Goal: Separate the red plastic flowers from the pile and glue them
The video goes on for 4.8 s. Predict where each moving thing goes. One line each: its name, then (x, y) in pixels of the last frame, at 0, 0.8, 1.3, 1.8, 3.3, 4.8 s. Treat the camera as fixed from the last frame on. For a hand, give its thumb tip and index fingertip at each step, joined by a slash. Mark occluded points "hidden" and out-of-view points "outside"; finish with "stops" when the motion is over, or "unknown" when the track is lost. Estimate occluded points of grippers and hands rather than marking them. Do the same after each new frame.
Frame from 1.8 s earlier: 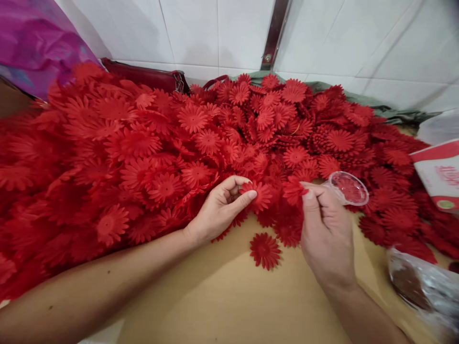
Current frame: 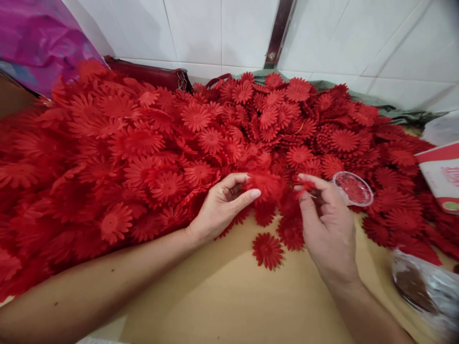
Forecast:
stack of red plastic flowers: (261, 186) (255, 198) (261, 197) (269, 198) (266, 204) (265, 198)
left hand: (262, 193)/(257, 185) (262, 207)/(271, 191) (270, 205)/(261, 184) (266, 198)/(258, 185) (270, 202)/(264, 208) (268, 198)/(265, 182)
right hand: (300, 193)/(298, 179) (288, 206)/(289, 182) (276, 207)/(273, 200) (309, 194)/(301, 184) (298, 195)/(291, 195) (300, 194)/(297, 189)

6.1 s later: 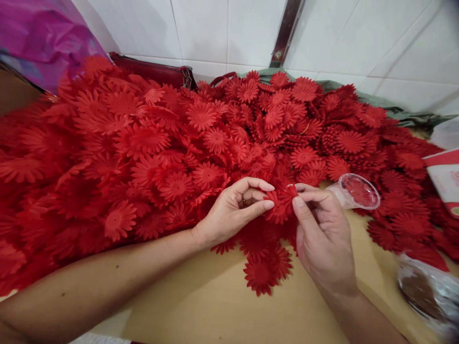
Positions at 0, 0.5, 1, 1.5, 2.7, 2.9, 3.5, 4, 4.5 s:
stack of red plastic flowers: (277, 204) (278, 208) (264, 205) (276, 205) (267, 200) (272, 200) hidden hidden (266, 192)
left hand: (278, 205)/(272, 191) (280, 203)/(267, 192) (276, 202)/(257, 189) (278, 204)/(265, 191) (269, 198)/(263, 203) (275, 205)/(266, 209) (255, 185)/(262, 176) (253, 185)/(259, 176) (269, 196)/(262, 170)
right hand: (295, 200)/(295, 199) (305, 191)/(306, 197) (285, 208)/(290, 195) (294, 200)/(295, 201) (275, 214)/(279, 191) (278, 205)/(276, 199) (305, 196)/(297, 183) (294, 201)/(284, 194) (275, 207)/(274, 190)

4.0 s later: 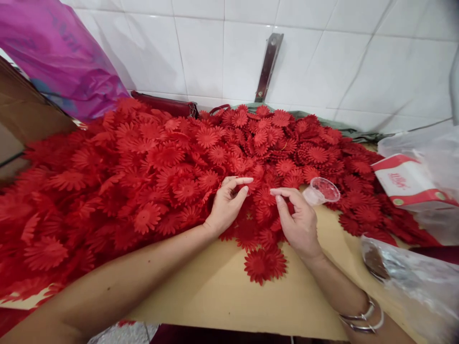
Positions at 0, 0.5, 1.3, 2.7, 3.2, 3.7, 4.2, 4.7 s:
stack of red plastic flowers: hidden (259, 192) (265, 198) (264, 192) (264, 196) (258, 195) (258, 191) (247, 192)
left hand: (248, 188)/(253, 181) (261, 194)/(254, 177) (266, 200)/(263, 188) (266, 200)/(263, 197) (264, 198)/(260, 201) (266, 201)/(261, 203) (261, 192)/(258, 195) (250, 191)/(253, 191)
right hand: (279, 197)/(272, 193) (266, 202)/(264, 189) (272, 200)/(269, 198) (273, 198)/(270, 195) (265, 202)/(277, 186) (264, 204)/(264, 201) (277, 193)/(281, 190) (271, 197)/(281, 186)

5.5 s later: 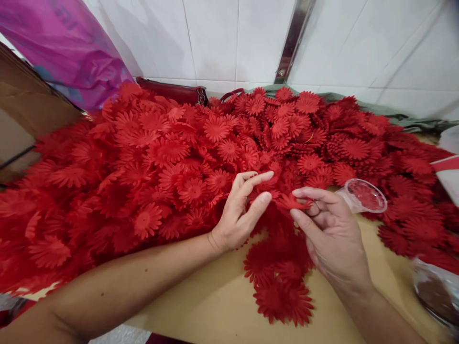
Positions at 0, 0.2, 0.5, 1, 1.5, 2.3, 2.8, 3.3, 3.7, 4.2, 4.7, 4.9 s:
stack of red plastic flowers: (263, 191) (266, 193) (270, 196) (278, 200) (285, 205) (269, 186) (267, 187) (271, 202) (283, 203) (275, 194) (273, 202) (277, 203)
left hand: (268, 196)/(273, 175) (248, 182)/(263, 166) (270, 194)/(278, 181) (287, 207)/(275, 191) (286, 204)/(280, 192) (267, 187)/(267, 184) (267, 188)/(263, 179) (287, 209)/(273, 194) (282, 202)/(274, 190) (276, 198)/(269, 177) (291, 210)/(275, 194) (289, 210)/(280, 195)
right hand: (294, 208)/(302, 193) (295, 208)/(298, 190) (292, 209)/(294, 195) (285, 212)/(287, 203) (307, 198)/(305, 198) (296, 201)/(307, 191) (287, 207)/(289, 200) (282, 212)/(284, 206) (311, 200)/(308, 203) (300, 208)/(300, 193) (283, 213)/(283, 202) (288, 211)/(286, 209)

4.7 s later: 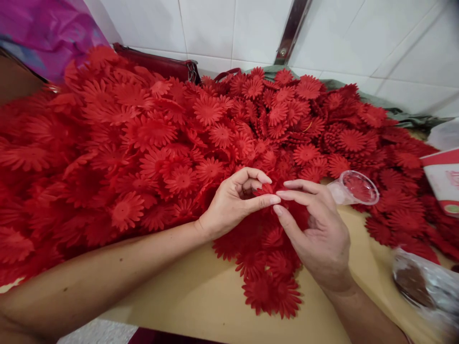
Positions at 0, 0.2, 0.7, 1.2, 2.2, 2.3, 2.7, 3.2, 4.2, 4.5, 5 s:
stack of red plastic flowers: (267, 193) (271, 194) (273, 191) (270, 189) (272, 193) (268, 192) (276, 195) (275, 201) (277, 188) (274, 193) (279, 195)
left hand: (286, 202)/(270, 185) (284, 202)/(275, 186) (275, 187)/(268, 176) (279, 192)/(263, 180) (286, 200)/(267, 207) (286, 199)/(262, 208) (286, 200)/(272, 204) (280, 194)/(263, 204) (279, 189)/(267, 197) (283, 195)/(263, 203) (281, 194)/(270, 203)
right hand: (277, 205)/(277, 194) (282, 203)/(281, 200) (313, 187)/(319, 186) (280, 202)/(287, 187) (278, 204)/(278, 196) (277, 204)/(275, 199) (287, 196)/(283, 200) (307, 186)/(297, 191) (280, 202)/(298, 185) (279, 203)/(283, 197) (301, 189)/(294, 196)

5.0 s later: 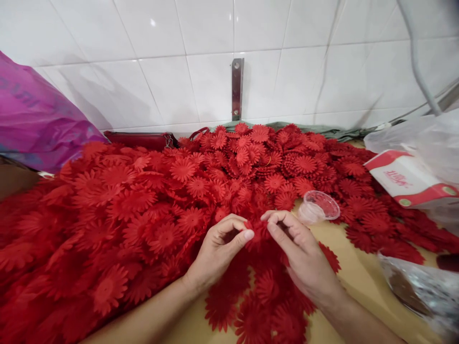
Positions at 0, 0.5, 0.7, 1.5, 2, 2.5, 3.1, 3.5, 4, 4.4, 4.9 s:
stack of red plastic flowers: (255, 232) (243, 223) (244, 225) (255, 230) (255, 238) (236, 217) (248, 229) (254, 236) (244, 226) (242, 223) (237, 218)
red plastic flower: hidden hidden hidden hidden hidden hidden hidden hidden (272, 220) (260, 213) hidden
left hand: (253, 232)/(249, 242) (245, 223)/(236, 210) (246, 227)/(238, 210) (253, 235)/(246, 242) (259, 242)/(248, 246) (239, 217)/(235, 217) (251, 228)/(239, 237) (261, 240)/(250, 243) (247, 226)/(245, 226) (243, 221)/(239, 209) (237, 217)/(230, 207)
right hand: (270, 222)/(268, 229) (269, 221)/(277, 212) (268, 220)/(277, 210) (258, 237)/(265, 223) (262, 232)/(261, 238) (282, 214)/(275, 210) (259, 238)/(257, 229) (262, 231)/(260, 236) (277, 222)/(272, 217) (271, 238)/(270, 215) (278, 229)/(280, 221)

